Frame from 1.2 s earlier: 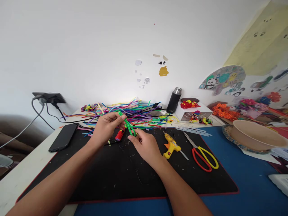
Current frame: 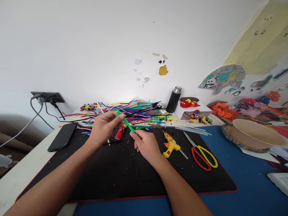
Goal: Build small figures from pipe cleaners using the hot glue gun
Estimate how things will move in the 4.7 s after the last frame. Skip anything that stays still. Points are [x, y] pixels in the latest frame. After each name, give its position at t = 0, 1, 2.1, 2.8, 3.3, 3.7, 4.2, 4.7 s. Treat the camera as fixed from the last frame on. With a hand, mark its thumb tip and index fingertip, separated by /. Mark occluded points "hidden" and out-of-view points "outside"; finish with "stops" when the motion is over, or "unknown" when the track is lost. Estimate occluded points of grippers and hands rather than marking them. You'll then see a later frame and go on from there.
left hand: [125, 116]/[123, 122] [123, 115]/[121, 118] [129, 124]/[129, 125] [127, 118]/[125, 121] [127, 118]/[124, 122] [128, 119]/[125, 123] [125, 119]/[124, 122] [125, 119]/[124, 121]
right hand: [131, 133]/[135, 144] [130, 134]/[131, 143] [131, 131]/[127, 138] [134, 128]/[130, 134] [137, 125]/[133, 134] [134, 127]/[131, 135] [131, 131]/[131, 139] [133, 129]/[133, 136]

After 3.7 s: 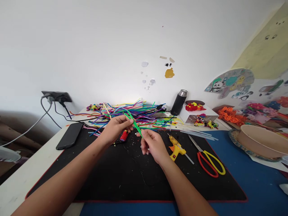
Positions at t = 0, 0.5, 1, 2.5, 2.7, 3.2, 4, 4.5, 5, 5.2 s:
green pipe cleaner: [135, 124] [133, 125] [134, 126] [133, 131] [133, 134] [138, 138] [141, 137] [141, 136] [138, 137] [138, 138]
left hand: [136, 121]/[132, 125] [133, 121]/[131, 124] [133, 121]/[131, 123] [136, 126]/[129, 131] [138, 130]/[133, 134] [141, 136]/[138, 140] [144, 140]/[140, 142] [143, 135]/[137, 139] [142, 133]/[138, 135] [143, 134]/[141, 133]

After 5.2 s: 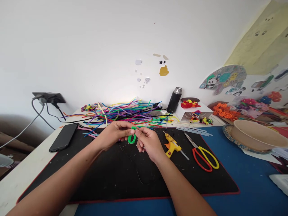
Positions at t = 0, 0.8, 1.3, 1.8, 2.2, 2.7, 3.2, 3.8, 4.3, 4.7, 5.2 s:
green pipe cleaner: [132, 136] [134, 127] [133, 128] [133, 128] [133, 128] [133, 128] [133, 131] [134, 129] stops
left hand: [136, 132]/[136, 132] [136, 124]/[132, 125] [134, 122]/[130, 124] [133, 122]/[128, 125] [134, 124]/[130, 126] [132, 123]/[128, 126] [134, 126]/[130, 129] [134, 126]/[129, 129] [135, 127]/[129, 128] [132, 122]/[127, 126] [133, 124]/[131, 125]
right hand: [135, 129]/[137, 136] [135, 129]/[135, 134] [134, 130]/[133, 137] [136, 129]/[135, 134] [136, 129]/[136, 134] [135, 130]/[135, 135] [131, 136]/[131, 132] [133, 134]/[134, 134] [134, 134]/[134, 138] [134, 132]/[132, 134] [138, 127]/[135, 136]

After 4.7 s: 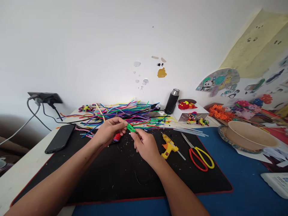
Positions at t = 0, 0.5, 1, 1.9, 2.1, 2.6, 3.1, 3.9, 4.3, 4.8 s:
green pipe cleaner: [130, 128] [132, 129] [133, 130] [132, 131] [131, 130] [130, 131] [129, 132] [128, 135] stops
left hand: [130, 123]/[125, 127] [131, 125]/[129, 126] [132, 132]/[136, 134] [127, 129]/[131, 132] [129, 127]/[126, 136] [130, 127]/[131, 130] [130, 130]/[126, 136] [129, 132]/[127, 132] stops
right hand: [132, 133]/[130, 135] [136, 128]/[133, 136] [134, 130]/[132, 139] [135, 128]/[134, 139] [135, 129]/[133, 139] [134, 129]/[131, 137] [131, 133]/[130, 133] [129, 137]/[129, 138] [128, 138]/[128, 137] [128, 137]/[129, 140]

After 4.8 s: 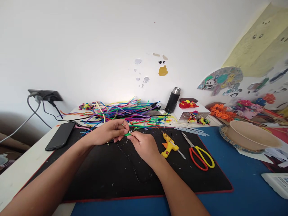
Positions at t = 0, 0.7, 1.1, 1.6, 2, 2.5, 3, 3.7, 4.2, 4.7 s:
green pipe cleaner: [128, 135] [128, 135] [127, 136] [127, 136] [127, 135] [126, 136] [126, 136] [129, 134] [128, 130] [130, 128]
right hand: [129, 136]/[129, 139] [128, 136]/[130, 141] [128, 137]/[131, 145] [129, 136]/[131, 145] [128, 137]/[132, 145] [128, 137]/[130, 144] [128, 138]/[130, 145] [132, 131]/[130, 141] [132, 130]/[132, 139] [134, 128]/[132, 137]

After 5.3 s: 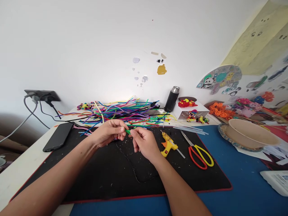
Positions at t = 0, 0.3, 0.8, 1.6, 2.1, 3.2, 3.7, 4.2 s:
green pipe cleaner: [128, 131] [127, 131] [125, 130] [124, 142] [129, 133] [131, 134] [133, 130] [133, 130]
left hand: [125, 129]/[127, 129] [124, 129]/[127, 129] [121, 127]/[123, 128] [124, 145]/[119, 146] [129, 133]/[128, 130] [125, 135]/[126, 141] [135, 131]/[131, 136] [133, 131]/[129, 139]
right hand: [131, 129]/[130, 138] [131, 130]/[130, 138] [129, 131]/[129, 138] [126, 137]/[127, 143] [133, 128]/[134, 135] [132, 130]/[133, 138] [136, 126]/[136, 133] [134, 128]/[134, 133]

